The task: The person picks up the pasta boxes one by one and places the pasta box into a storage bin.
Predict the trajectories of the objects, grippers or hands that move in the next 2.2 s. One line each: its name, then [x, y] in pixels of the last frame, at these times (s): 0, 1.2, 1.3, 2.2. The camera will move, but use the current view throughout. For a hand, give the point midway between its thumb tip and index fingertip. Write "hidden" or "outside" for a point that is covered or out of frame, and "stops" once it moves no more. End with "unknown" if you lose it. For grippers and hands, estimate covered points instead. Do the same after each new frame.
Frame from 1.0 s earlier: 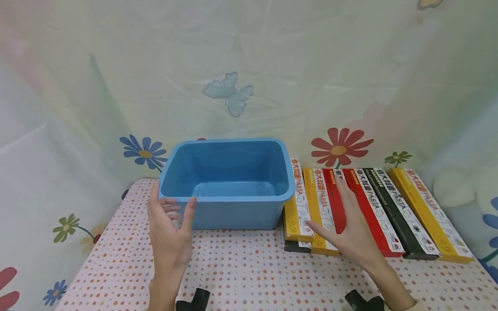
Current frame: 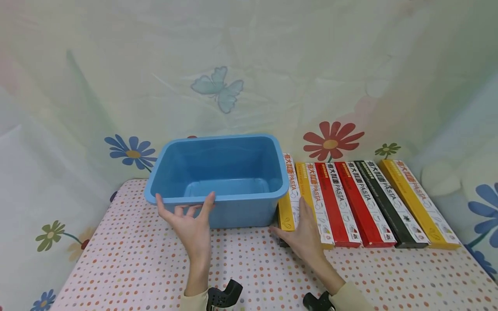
yellow pasta box: [290, 194] [324, 176] [314, 170] [228, 180]
right hand: [298, 212] [356, 205] [351, 198] [265, 175]

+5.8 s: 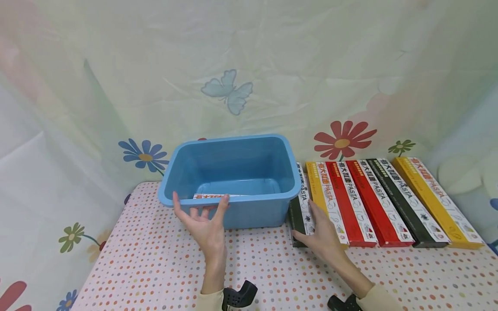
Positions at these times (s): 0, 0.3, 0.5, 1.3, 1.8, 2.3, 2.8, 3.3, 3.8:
black pasta box: [300, 206] [301, 208] [300, 205] [300, 214] [302, 213] [311, 212] [342, 194] [309, 158] [246, 160]
right hand: [313, 216] [313, 218] [310, 220] [310, 231] [315, 231] [329, 227] [369, 216] [353, 175] [289, 158]

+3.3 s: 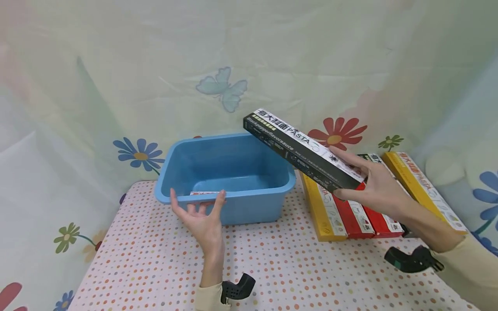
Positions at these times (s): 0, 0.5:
black pasta box: [302, 150] [244, 153]
right hand: [345, 169] [283, 154]

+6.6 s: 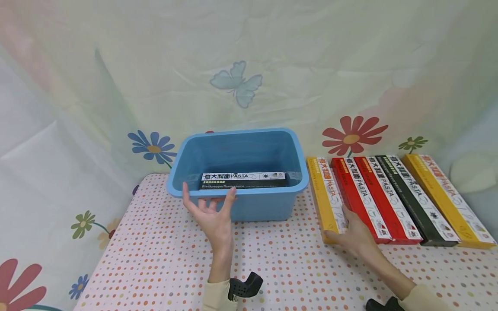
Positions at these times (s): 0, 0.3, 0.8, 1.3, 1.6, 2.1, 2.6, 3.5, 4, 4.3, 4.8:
yellow pasta box: [327, 198] [327, 196] [326, 195] [331, 200] [346, 186] [307, 150] [247, 161] [239, 179] [238, 179] [239, 178] [238, 187]
right hand: [347, 217] [345, 220] [343, 219] [353, 219] [372, 209] [348, 172] [288, 164] [271, 175] [272, 176] [272, 176] [269, 165]

